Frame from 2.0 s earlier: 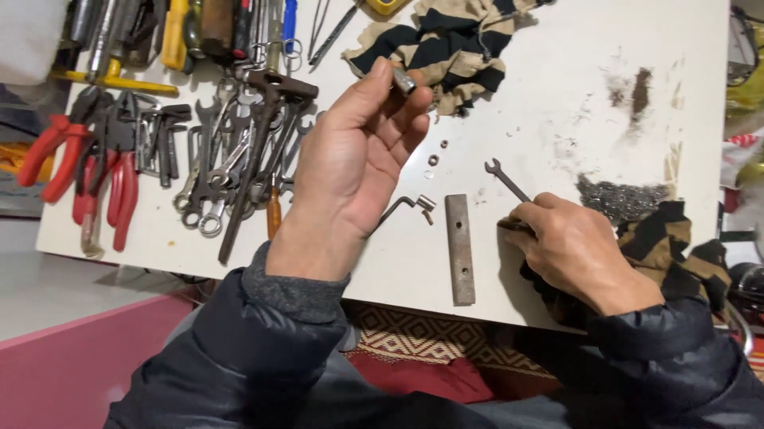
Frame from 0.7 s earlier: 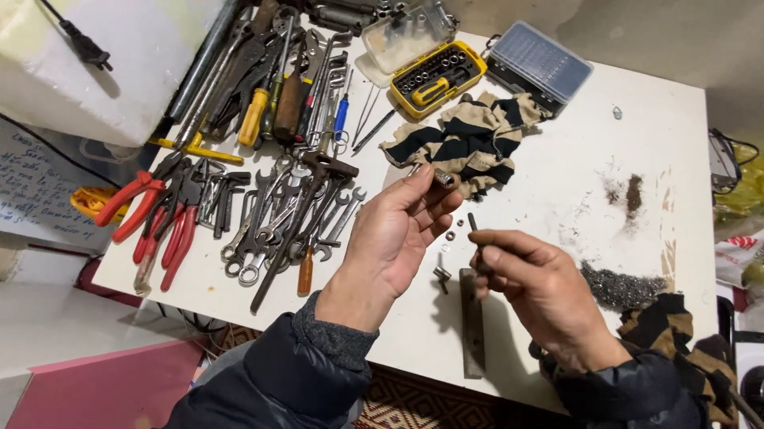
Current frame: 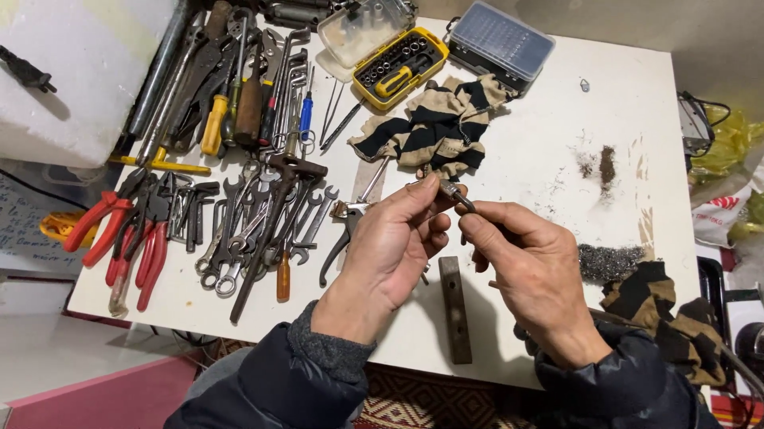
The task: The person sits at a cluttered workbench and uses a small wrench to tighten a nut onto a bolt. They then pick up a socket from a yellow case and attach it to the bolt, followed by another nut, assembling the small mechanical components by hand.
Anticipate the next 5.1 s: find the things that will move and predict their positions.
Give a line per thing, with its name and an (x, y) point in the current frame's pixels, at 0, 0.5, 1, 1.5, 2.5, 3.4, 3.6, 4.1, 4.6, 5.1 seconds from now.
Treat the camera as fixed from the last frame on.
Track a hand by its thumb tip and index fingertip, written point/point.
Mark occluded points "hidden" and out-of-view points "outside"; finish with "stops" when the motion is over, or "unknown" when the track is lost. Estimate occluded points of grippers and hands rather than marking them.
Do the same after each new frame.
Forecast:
small cylindrical metal socket piece: (446, 187) (449, 191) (464, 196) (488, 197) (495, 204) (486, 208) (430, 185) (414, 181) stops
dark bent hex key: (468, 207) (470, 210) (460, 240) (469, 256) (461, 256) hidden hidden (377, 263) stops
small open-ended wrench: (491, 253) (491, 253) (491, 253) (491, 253) (491, 253) (491, 253) (491, 253) (492, 244) (487, 243) (497, 228)
left hand: (436, 178)/(444, 182) (442, 181)/(446, 187) (450, 185)/(451, 190) (484, 207)/(483, 185) (481, 203)/(484, 192) (475, 202)/(478, 205) (419, 177)/(428, 183) (403, 172)/(407, 181) (401, 173)/(408, 180) (408, 176)/(414, 186)
right hand: (467, 224)/(460, 208) (471, 223)/(471, 205) (473, 222)/(474, 207) (487, 219)/(481, 195) (483, 231)/(468, 204) (490, 233)/(491, 191) (495, 273)/(495, 247) (498, 253)/(506, 246) (496, 249)/(507, 247) (509, 238)/(508, 231)

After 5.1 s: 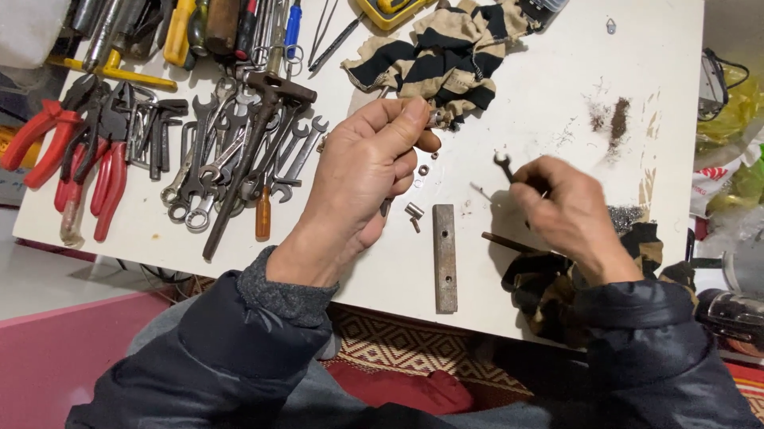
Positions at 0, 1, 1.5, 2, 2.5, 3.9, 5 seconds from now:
small cylindrical metal socket piece: (432, 116) (403, 105) (393, 103) (386, 94) (409, 101) (508, 154) (524, 154)
dark bent hex key: (386, 206) (360, 203) (351, 206) (347, 199) (365, 198) (426, 229) hidden
small open-ended wrench: (511, 178) (477, 200) (478, 215) stops
tiny metal pin: (415, 225) (415, 225) hidden hidden hidden (522, 169) (539, 158)
left hand: (424, 105)/(428, 119) (390, 92)/(397, 103) (378, 93)/(384, 107) (373, 82)/(378, 99) (396, 75)/(402, 99) (498, 132)/(496, 152) (513, 135)/(525, 149)
right hand: (515, 191)/(514, 184) (474, 228)/(466, 222) (419, 230)/(426, 227) (370, 200)/(392, 216) (366, 206)/(384, 205) (532, 184)/(510, 163) (545, 183)/(539, 132)

